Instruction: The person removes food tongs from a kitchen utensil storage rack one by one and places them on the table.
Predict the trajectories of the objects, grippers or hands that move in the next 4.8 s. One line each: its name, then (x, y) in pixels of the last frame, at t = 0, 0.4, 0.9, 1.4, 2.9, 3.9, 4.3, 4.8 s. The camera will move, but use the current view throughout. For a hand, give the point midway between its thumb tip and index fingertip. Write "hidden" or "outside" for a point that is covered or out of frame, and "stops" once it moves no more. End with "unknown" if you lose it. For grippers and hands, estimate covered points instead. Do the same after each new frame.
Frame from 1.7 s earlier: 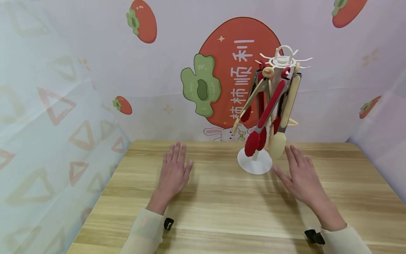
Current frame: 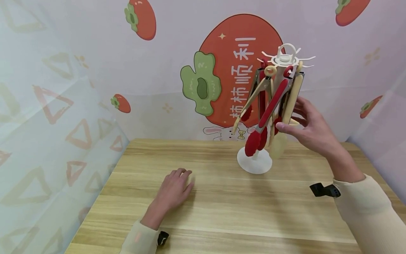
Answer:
cream-tipped steel tongs: (289, 108) (289, 107) (294, 107) (305, 112) (317, 172) (334, 180) (337, 183) (338, 186)
left hand: (189, 179) (185, 182) (183, 185) stops
right hand: (281, 110) (282, 107) (287, 105) (298, 114) (319, 162) (339, 176) (345, 180) (344, 187)

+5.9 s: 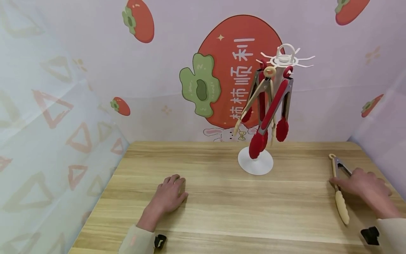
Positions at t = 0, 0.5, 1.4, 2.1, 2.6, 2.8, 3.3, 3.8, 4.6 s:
cream-tipped steel tongs: (337, 185) (335, 183) (349, 188) stops
right hand: (342, 182) (342, 178) (328, 154) (305, 125) (288, 117) (283, 115) (270, 114) (271, 113) (275, 112)

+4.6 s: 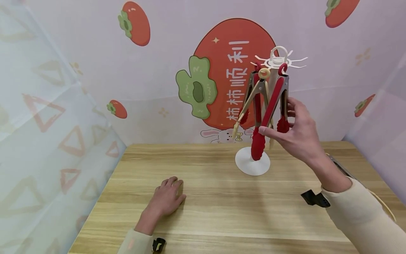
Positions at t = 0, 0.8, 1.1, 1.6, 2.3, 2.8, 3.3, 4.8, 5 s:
red-tipped steel tongs: (271, 108) (273, 110) (276, 110) (280, 112) (283, 113) (287, 114) (298, 120) (297, 153) (296, 155)
right hand: (270, 113) (272, 116) (274, 116) (278, 116) (284, 119) (290, 122) (299, 127) (301, 154) (300, 156)

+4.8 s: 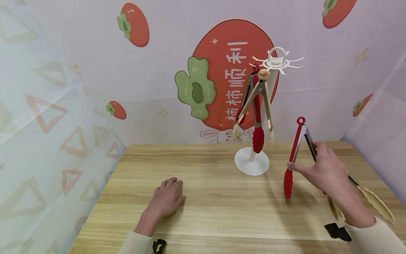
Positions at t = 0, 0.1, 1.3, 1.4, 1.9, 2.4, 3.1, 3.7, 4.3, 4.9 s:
red-tipped steel tongs: (296, 153) (296, 155) (290, 172) (289, 173) (285, 173) (285, 174) stops
right hand: (300, 154) (299, 156) (295, 171) (295, 171) (295, 173) (295, 175) (294, 177) stops

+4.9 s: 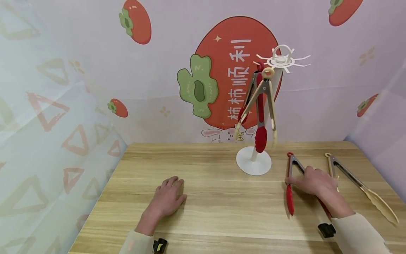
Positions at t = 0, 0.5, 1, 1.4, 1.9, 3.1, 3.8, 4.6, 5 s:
red-tipped steel tongs: (290, 179) (290, 179) (311, 178) stops
cream-tipped steel tongs: (252, 101) (252, 101) (252, 101) (252, 101) (252, 101) (252, 101) (252, 101) (262, 103) (262, 104)
right hand: (296, 179) (295, 176) (288, 175) (276, 179) (266, 191) (255, 202) (254, 203) stops

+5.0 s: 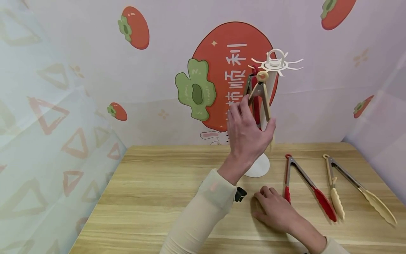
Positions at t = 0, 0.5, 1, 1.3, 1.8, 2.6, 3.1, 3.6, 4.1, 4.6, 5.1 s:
cream-tipped steel tongs: (259, 106) (259, 106) (256, 107) (253, 109) (249, 114) (229, 125) (211, 131) (194, 146) (183, 157) (178, 164) (175, 170)
left hand: (260, 105) (258, 105) (254, 104) (251, 107) (246, 112) (224, 121) (205, 128) (188, 143) (176, 152) (170, 159) (166, 164)

